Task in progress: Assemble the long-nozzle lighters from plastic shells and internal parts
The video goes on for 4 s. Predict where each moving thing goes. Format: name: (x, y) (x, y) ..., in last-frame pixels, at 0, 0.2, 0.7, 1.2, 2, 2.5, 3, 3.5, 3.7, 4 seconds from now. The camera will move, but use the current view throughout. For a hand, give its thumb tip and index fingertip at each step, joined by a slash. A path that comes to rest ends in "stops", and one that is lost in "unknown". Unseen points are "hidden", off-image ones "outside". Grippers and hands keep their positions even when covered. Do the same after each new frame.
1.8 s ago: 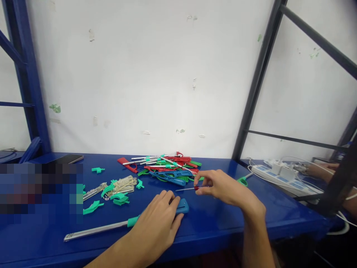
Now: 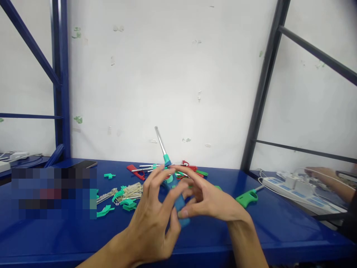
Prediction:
blue long-nozzle lighter: (175, 192) (180, 181) (171, 184) (172, 183) (168, 182) (166, 177) (167, 175) stops
left hand: (172, 208)/(186, 186) (173, 199)/(178, 171) (163, 208)/(172, 168) (158, 213)/(175, 166) (172, 207)/(170, 164) (174, 189)/(172, 167) (174, 186)/(170, 169) (178, 188)/(174, 179) (179, 187)/(175, 179) (178, 185)/(172, 173)
right hand: (180, 221)/(170, 168) (177, 199)/(178, 160) (166, 205)/(175, 161) (167, 208)/(175, 162) (167, 204)/(162, 173) (168, 189)/(167, 169) (199, 164)/(196, 166) (201, 163)/(199, 168) stops

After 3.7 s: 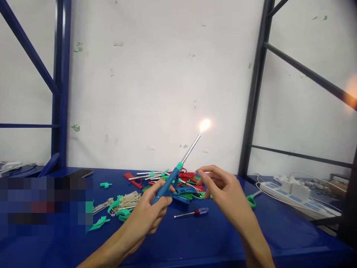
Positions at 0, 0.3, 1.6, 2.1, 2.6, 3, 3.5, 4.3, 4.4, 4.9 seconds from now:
blue long-nozzle lighter: (168, 185) (167, 184) (170, 194) (202, 157) (232, 162) (231, 164) (271, 179) (262, 212) (257, 210) (247, 210)
green long-nozzle lighter: (250, 201) (250, 201) (250, 201) (250, 201) (250, 201) (250, 201) (250, 201) (244, 202) (241, 200) (233, 199)
left hand: (176, 195)/(173, 186) (175, 193)/(169, 181) (174, 198)/(176, 184) (173, 192)/(181, 202) (177, 202)/(167, 239) (182, 205)/(169, 237) (185, 210)/(173, 245) (187, 221)/(178, 255) (189, 220)/(178, 257) (170, 210)/(170, 214)
right hand: (197, 171)/(196, 176) (197, 170)/(195, 177) (177, 195)/(171, 186) (210, 172)/(205, 153) (211, 182)/(204, 160) (218, 164)/(214, 163) (260, 171)/(257, 181) (255, 198)/(258, 197) (253, 198)/(255, 198) (188, 204)/(188, 194)

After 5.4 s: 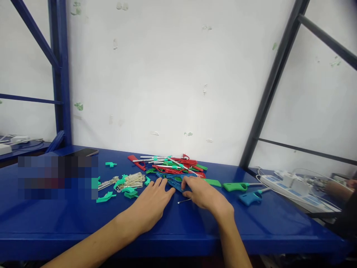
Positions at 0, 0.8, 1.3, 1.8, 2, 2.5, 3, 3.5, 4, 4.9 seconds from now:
blue lighter shell half: hidden (179, 178) (166, 172) (166, 172) (166, 172) (183, 183) (171, 215) stops
blue lighter shell half: hidden hidden (179, 182) (181, 192) (183, 189) (165, 186) stops
metal nozzle with teal collar and wires: (177, 164) (177, 164) (177, 164) (177, 164) (177, 164) (177, 164) (177, 164) (177, 164) (179, 163) (165, 179)
left hand: (157, 201)/(173, 192) (145, 180)/(163, 169) (143, 168)/(146, 169) (140, 164)/(140, 166) (142, 165)/(143, 169) (143, 168)/(150, 164) (132, 173)/(136, 171) (135, 174)/(139, 173) (134, 173)/(140, 172) (156, 189)/(166, 172)
right hand: (186, 193)/(182, 190) (192, 174)/(186, 175) (196, 183)/(182, 173) (193, 194)/(185, 182) (195, 193)/(187, 186) (193, 195)/(191, 185) (186, 206)/(181, 197) (196, 182)/(192, 180) (184, 170)/(183, 164) (172, 181)/(170, 179)

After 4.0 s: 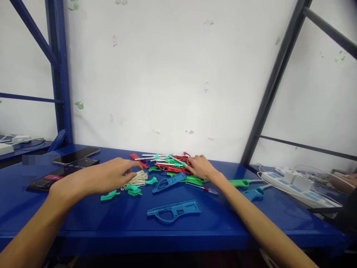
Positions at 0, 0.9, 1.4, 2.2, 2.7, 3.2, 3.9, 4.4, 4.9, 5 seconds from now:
metal nozzle with teal collar and wires: (181, 162) (169, 177) (153, 190) (155, 195) (152, 197) stops
left hand: (137, 172)/(143, 171) (160, 187)/(169, 170) (150, 194)/(160, 183) (152, 199)/(161, 192) (151, 199)/(160, 194) (150, 197)/(159, 192) (150, 197)/(162, 191) (149, 197)/(161, 191) (145, 197)/(163, 190) (145, 197)/(163, 190)
right hand: (186, 168)/(185, 162) (175, 179)/(173, 177) (165, 201)/(160, 183) (172, 190)/(170, 195) (172, 192)/(171, 200) (169, 193)/(166, 196) stops

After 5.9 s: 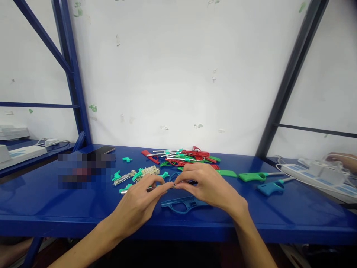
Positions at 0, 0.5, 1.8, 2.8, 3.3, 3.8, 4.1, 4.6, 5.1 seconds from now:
metal nozzle with teal collar and wires: (162, 188) (158, 187) (159, 194) (158, 199) (157, 204) (159, 211) stops
left hand: (159, 189)/(173, 184) (161, 189)/(173, 182) (162, 195)/(168, 194) (160, 200)/(170, 197) (161, 208)/(168, 203) (162, 216)/(169, 210) (160, 216)/(170, 207) (158, 222)/(170, 216) (158, 214)/(171, 218)
right hand: (175, 186)/(174, 187) (175, 187)/(175, 185) (180, 190)/(178, 190) (182, 194)/(184, 194) (182, 198)/(184, 197) (184, 203)/(184, 200) (184, 205)/(184, 200) (184, 209)/(183, 201) (183, 212)/(183, 203)

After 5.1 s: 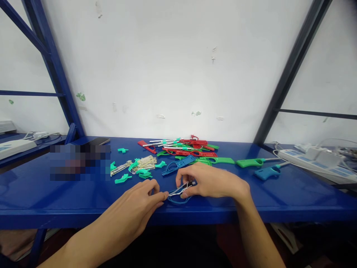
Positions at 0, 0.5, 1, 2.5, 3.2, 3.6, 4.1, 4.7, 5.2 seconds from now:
metal nozzle with teal collar and wires: (158, 199) (157, 194) (157, 193) stops
left hand: (155, 202)/(168, 205) (162, 193)/(163, 201) (160, 190)/(161, 199) (160, 191)/(161, 196) (160, 190)/(168, 189) (157, 190)/(169, 192) stops
right hand: (180, 199)/(180, 190) (187, 193)/(184, 189) (190, 188)/(186, 185) (180, 178)/(180, 181) (184, 175)/(179, 179) (185, 179)/(180, 184) (184, 182)/(180, 185) (187, 187)/(189, 185) (185, 189)/(187, 186)

